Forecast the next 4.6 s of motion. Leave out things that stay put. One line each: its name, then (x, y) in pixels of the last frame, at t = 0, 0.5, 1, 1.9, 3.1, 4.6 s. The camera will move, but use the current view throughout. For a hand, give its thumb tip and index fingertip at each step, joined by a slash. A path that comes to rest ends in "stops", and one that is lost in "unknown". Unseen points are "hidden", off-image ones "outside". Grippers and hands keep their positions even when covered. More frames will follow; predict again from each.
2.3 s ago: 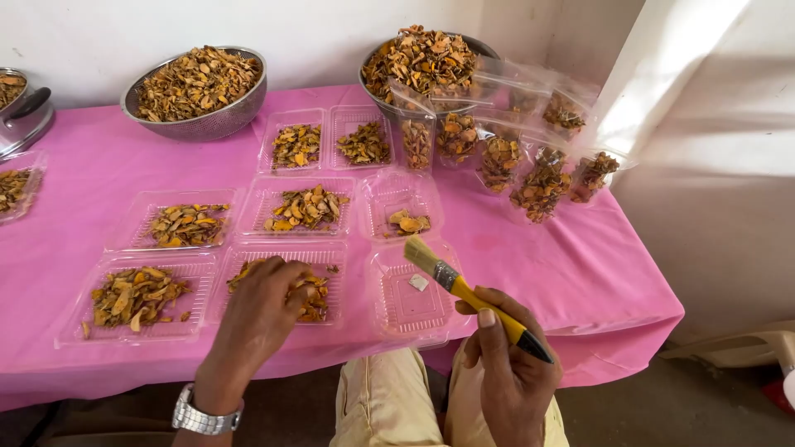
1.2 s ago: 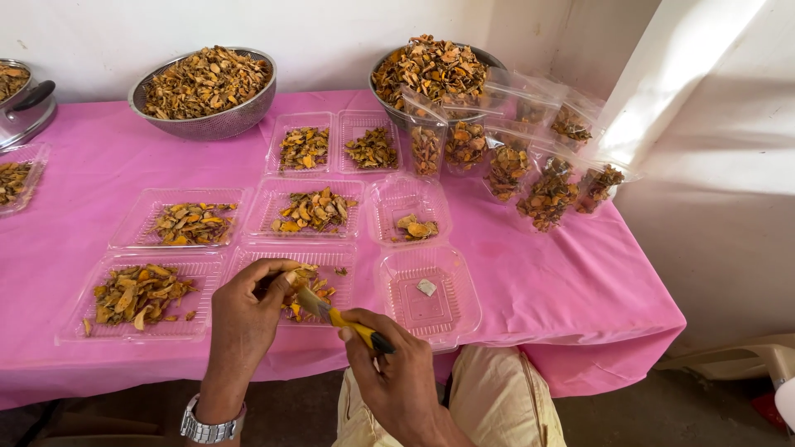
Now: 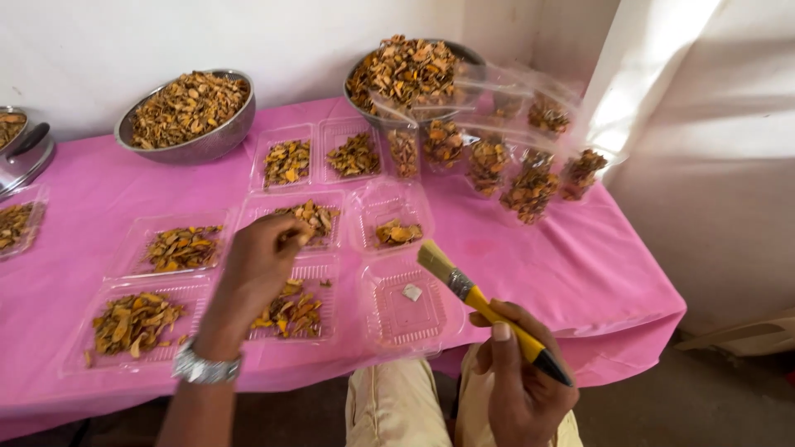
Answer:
yellow-handled paintbrush: (487, 309) (438, 319) (418, 323) (326, 331) (466, 308) (417, 310)
small dried turmeric piece: hidden hidden (292, 310) (274, 302) hidden hidden
left hand: (304, 245)/(314, 238) (306, 329)/(307, 301) (288, 309)/(296, 308) (276, 305)/(288, 297) (279, 289)/(286, 273) (188, 301)/(180, 301)
right hand: (501, 326)/(496, 305) (446, 337)/(439, 314) (424, 335)/(417, 316) (329, 350)/(325, 330) (478, 326)/(471, 305) (419, 334)/(417, 307)

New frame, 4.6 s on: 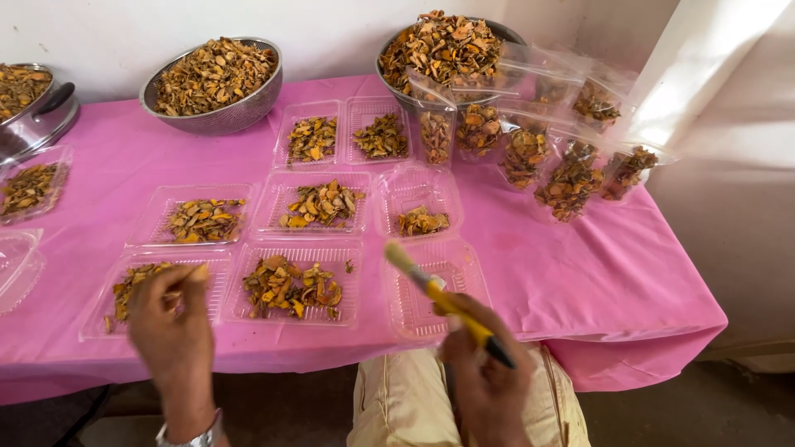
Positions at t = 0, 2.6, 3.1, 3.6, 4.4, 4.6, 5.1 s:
yellow-handled paintbrush: (446, 302) (407, 286) stops
clear clamshell container of large turmeric slices: hidden hidden hidden outside outside outside (254, 334)

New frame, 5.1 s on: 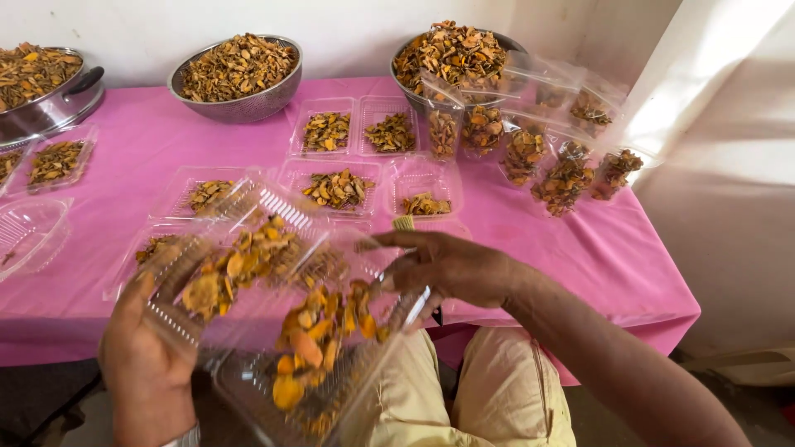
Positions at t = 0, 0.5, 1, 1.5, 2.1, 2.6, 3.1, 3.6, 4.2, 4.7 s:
clear clamshell container of large turmeric slices: (281, 298) (275, 214) (280, 186) (257, 191) (204, 224) (176, 251) (185, 254) stops
left hand: (148, 266)/(183, 249) (158, 210)/(164, 204) (184, 198)/(187, 202) (201, 216)/(188, 196) (134, 247)/(125, 242) (117, 304)/(95, 297) (118, 296)/(92, 311) (122, 295)/(88, 309) (145, 348)/(129, 347) (307, 320)/(303, 303)
right hand: (391, 282)/(359, 245) (380, 194)/(383, 164) (383, 147)/(389, 124) (338, 142)/(353, 126) (269, 195)/(298, 153) (256, 221)/(271, 174) (271, 217)/(286, 170) (295, 216)/(300, 171) (431, 265)/(408, 213) (416, 277)/(415, 244)

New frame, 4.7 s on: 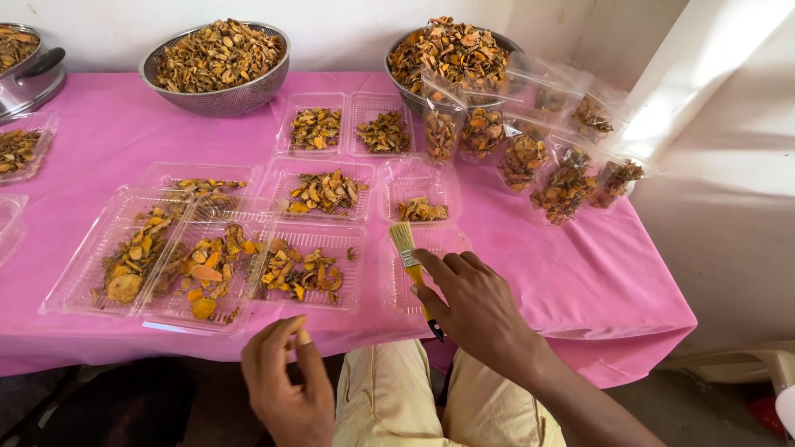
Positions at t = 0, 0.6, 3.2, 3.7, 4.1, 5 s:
yellow-handled paintbrush: (417, 277) (441, 256) (530, 338) (556, 292) (529, 262) (532, 267)
left hand: (303, 336)/(299, 318) (330, 327)/(330, 311) (350, 356)/(374, 316) (388, 374)/(412, 375) (326, 311)/(337, 293) (412, 224)/(415, 208)
right hand: (418, 289)/(417, 253) (448, 275)/(442, 239) (553, 355)/(536, 353) (587, 316)/(564, 299) (547, 263)/(528, 263) (548, 264)/(532, 261)

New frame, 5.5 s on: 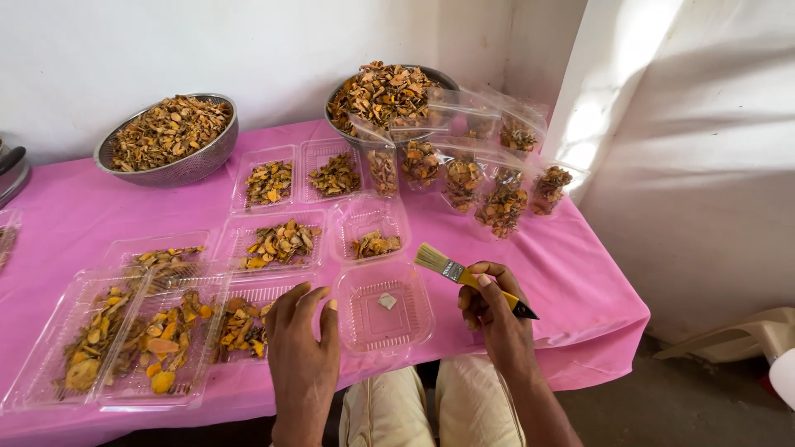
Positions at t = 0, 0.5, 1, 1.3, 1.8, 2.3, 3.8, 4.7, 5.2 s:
yellow-handled paintbrush: (476, 281) (476, 282) (476, 283) (475, 284) (478, 284) (479, 286) (480, 289) (482, 288) (486, 295)
left hand: (331, 306)/(326, 289) (362, 243)/(375, 231) (349, 236)/(360, 238) (358, 233)/(362, 235) (355, 239)/(364, 224) (374, 267)/(377, 249) (286, 315)/(293, 312) (155, 339)/(166, 317) (167, 315)/(173, 298)
right hand: (483, 276)/(469, 276) (484, 277)/(471, 276) (482, 279)/(469, 279) (482, 280)/(470, 279) (484, 282)/(471, 281) (486, 282)/(472, 282) (484, 284)/(472, 283) (487, 284)/(481, 283) (493, 291)/(486, 287)

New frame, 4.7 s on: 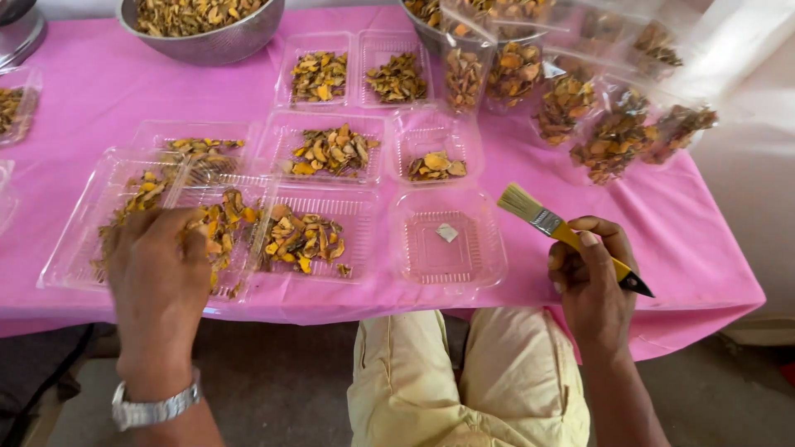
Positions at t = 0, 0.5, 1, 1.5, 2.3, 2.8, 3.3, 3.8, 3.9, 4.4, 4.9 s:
yellow-handled paintbrush: (574, 240) (573, 247) (574, 250) (574, 256) (568, 197) (302, 155) (262, 132) (255, 106) (251, 97) (252, 60) (261, 47)
clear clamshell container of large turmeric slices: (161, 221) (161, 221) (161, 221) (161, 221) (161, 221) (161, 221) (161, 221) (163, 200) (159, 195) (176, 148) (187, 131)
orange turmeric slice: hidden (210, 198) (228, 181) hidden hidden hidden hidden hidden hidden hidden hidden
left hand: (194, 238)/(206, 215) (205, 213)/(212, 195) (206, 207)/(214, 189) (203, 196)/(206, 174) (56, 305)/(19, 305) (89, 293)/(59, 297) (87, 296)/(70, 293) (67, 267)/(69, 266) (63, 254)/(62, 255) (76, 183)/(75, 190) (148, 246)/(135, 222)
right hand: (584, 236)/(572, 233) (585, 244)/(574, 238) (587, 248)/(576, 242) (586, 256)/(576, 248) (566, 220)/(553, 205) (313, 190)/(287, 174) (297, 167)/(248, 150) (290, 141)/(232, 121) (286, 133)/(225, 112) (254, 94)/(238, 85) (254, 73)/(249, 69)

